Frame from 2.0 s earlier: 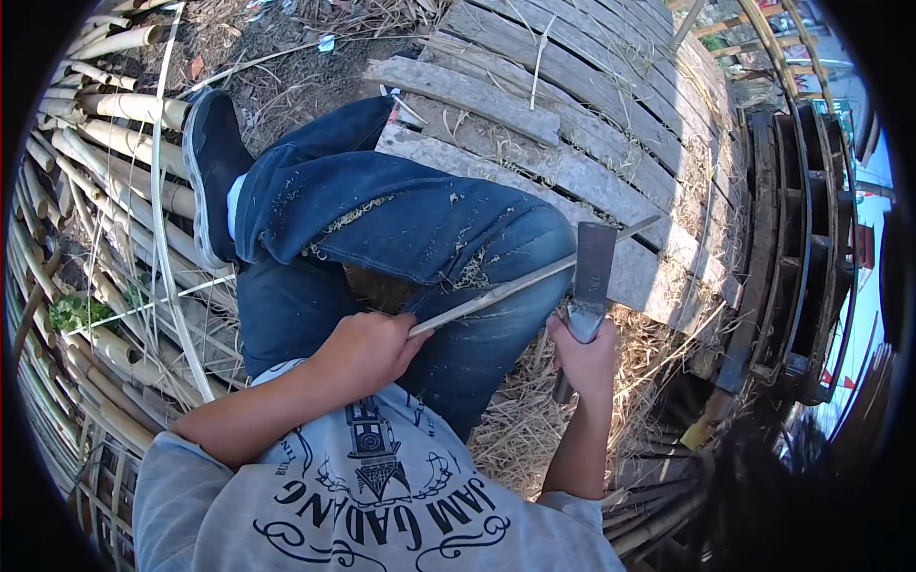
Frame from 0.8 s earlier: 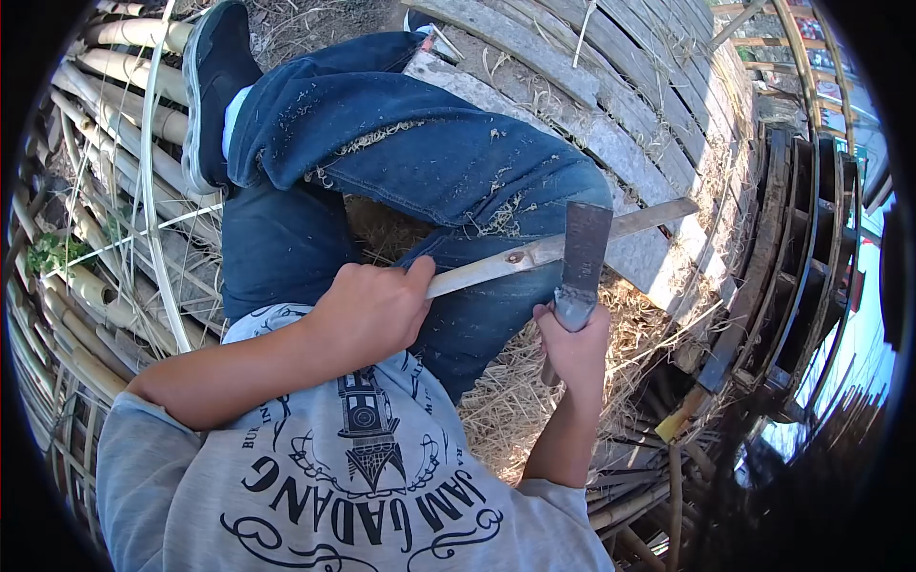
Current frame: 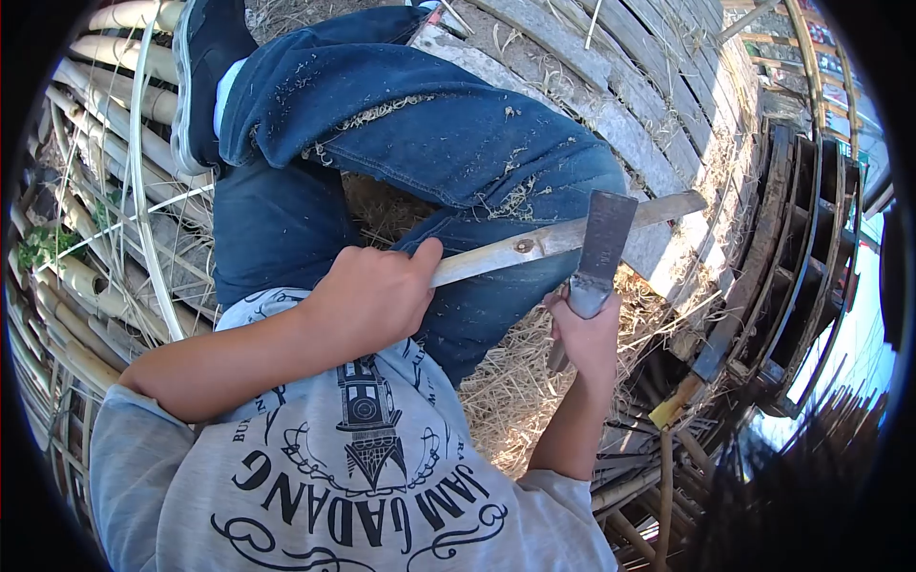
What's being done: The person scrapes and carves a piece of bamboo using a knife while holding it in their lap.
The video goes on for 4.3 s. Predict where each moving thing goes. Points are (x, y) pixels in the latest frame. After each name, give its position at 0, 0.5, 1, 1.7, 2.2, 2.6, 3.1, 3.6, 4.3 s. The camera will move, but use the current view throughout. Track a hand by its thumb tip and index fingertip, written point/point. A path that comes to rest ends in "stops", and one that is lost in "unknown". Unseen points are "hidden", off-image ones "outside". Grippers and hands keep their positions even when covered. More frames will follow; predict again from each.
flat bamboo strip: (504, 253) (505, 253) (502, 253) (483, 260) (474, 262) (480, 264) (495, 258) stops
broad-bladed knife: (595, 272) (585, 274) (573, 278) (610, 276) (585, 281) (600, 283) stops
left hand: (415, 292)/(414, 267) (416, 292)/(415, 266) (419, 290)/(417, 266) (365, 310)/(361, 298) (371, 308)/(359, 296) (408, 308)/(374, 300) (439, 292)/(407, 281) (444, 291)/(410, 278) (449, 287)/(407, 282)
right hand: (550, 297)/(556, 303) (544, 295)/(554, 302) (529, 307)/(540, 319) (541, 299)/(554, 308) (534, 304)/(543, 310) (544, 298)/(553, 306) (548, 288)/(555, 300) (548, 299)/(554, 302) (549, 298)/(554, 303)

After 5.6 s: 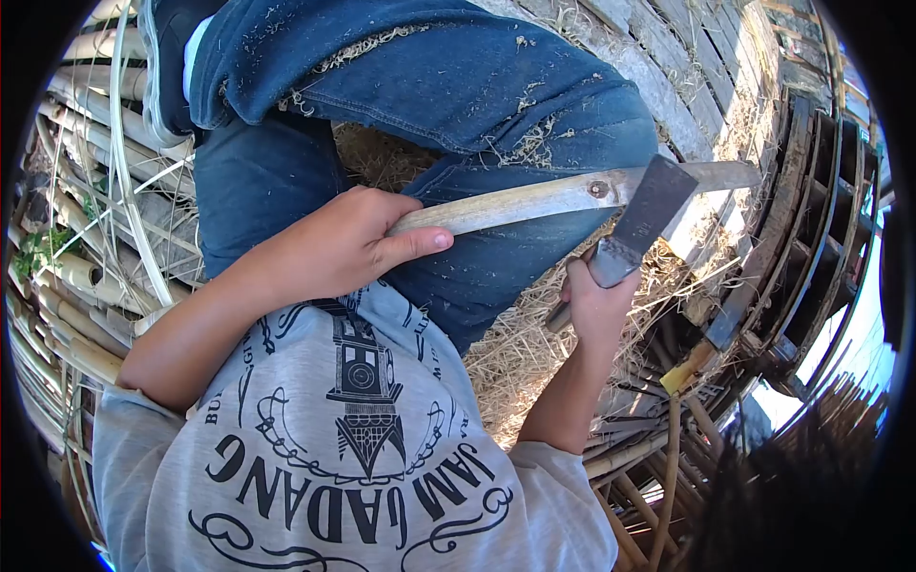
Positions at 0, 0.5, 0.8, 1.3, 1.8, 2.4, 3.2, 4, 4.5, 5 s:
flat bamboo strip: (508, 204) (504, 205) (507, 206) (503, 209) (504, 213) (528, 206) (623, 197) (605, 157) (599, 160) (584, 178)
broad-bladed knife: (628, 240) (604, 243) (601, 243) (579, 241) (590, 236) (608, 240) (605, 230) (602, 225) (604, 224) (634, 230)
left hand: (446, 238)/(411, 248) (454, 254)/(408, 252) (430, 265)/(417, 233) (435, 269)/(411, 243) (406, 249)/(343, 271) (413, 217)/(357, 269) (534, 213)/(497, 284) (493, 222)/(458, 224) (492, 234)/(480, 208) (490, 223)/(452, 244)
right hand: (575, 258)/(582, 272) (556, 263)/(561, 268) (553, 260)/(561, 272) (543, 264)/(549, 263) (543, 255)/(551, 265) (554, 252)/(567, 259) (566, 260)/(574, 268) (566, 260)/(571, 270) (567, 259)/(573, 270) (598, 265)/(597, 270)

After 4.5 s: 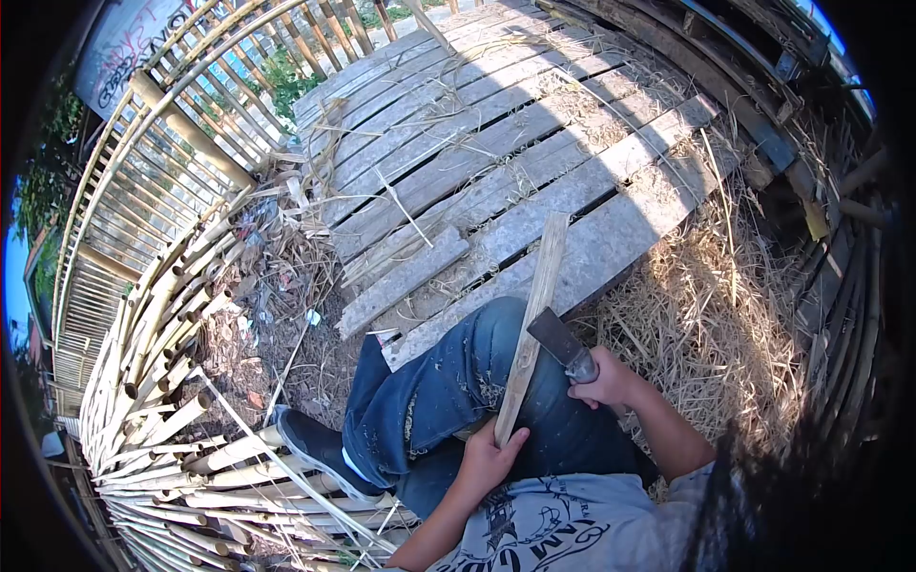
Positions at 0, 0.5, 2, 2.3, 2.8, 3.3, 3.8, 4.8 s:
flat bamboo strip: (531, 332) (526, 361) (535, 364) (535, 364) (534, 373) (527, 351) (522, 355) (539, 351)
broad-bladed knife: (568, 353) (571, 344) (561, 341) (606, 236) (575, 349) (570, 322) (567, 296) (578, 313)
left hand: (522, 429)/(515, 420) (509, 431)/(509, 450) (499, 432)/(500, 458) (500, 435)/(499, 460) (504, 432)/(502, 460) (509, 425)/(510, 450) (508, 410)/(512, 438) (524, 426)/(517, 437)
right hand: (571, 393)/(582, 391) (575, 384)/(584, 381) (571, 349)/(578, 331) (599, 254)/(612, 256) (572, 346)/(587, 327) (582, 318)/(596, 305) (588, 301)/(595, 291) (597, 305)/(607, 296)

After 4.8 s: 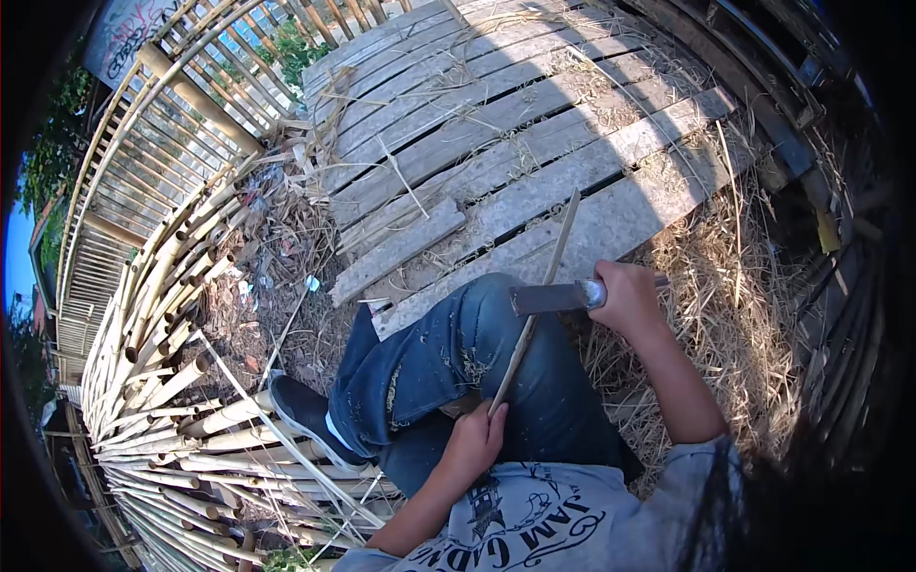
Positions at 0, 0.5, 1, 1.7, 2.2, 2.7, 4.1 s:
flat bamboo strip: (527, 332) (539, 342) (527, 368) (523, 353) (506, 344) (501, 344) (572, 343)
broad-bladed knife: (570, 296) (584, 321) (687, 204) (570, 304) (660, 270) (534, 295) (633, 281)
left hand: (505, 408)/(497, 418) (497, 419)/(492, 424) (484, 437)/(480, 441) (503, 425)/(497, 437) (491, 432)/(487, 454) (493, 429)/(492, 446) (510, 468)/(511, 490)
right hand: (590, 290)/(601, 282) (590, 320)/(604, 313) (671, 218)/(675, 236) (578, 297)/(593, 291) (650, 290)/(659, 303) (556, 298)/(564, 279) (649, 291)/(661, 269)

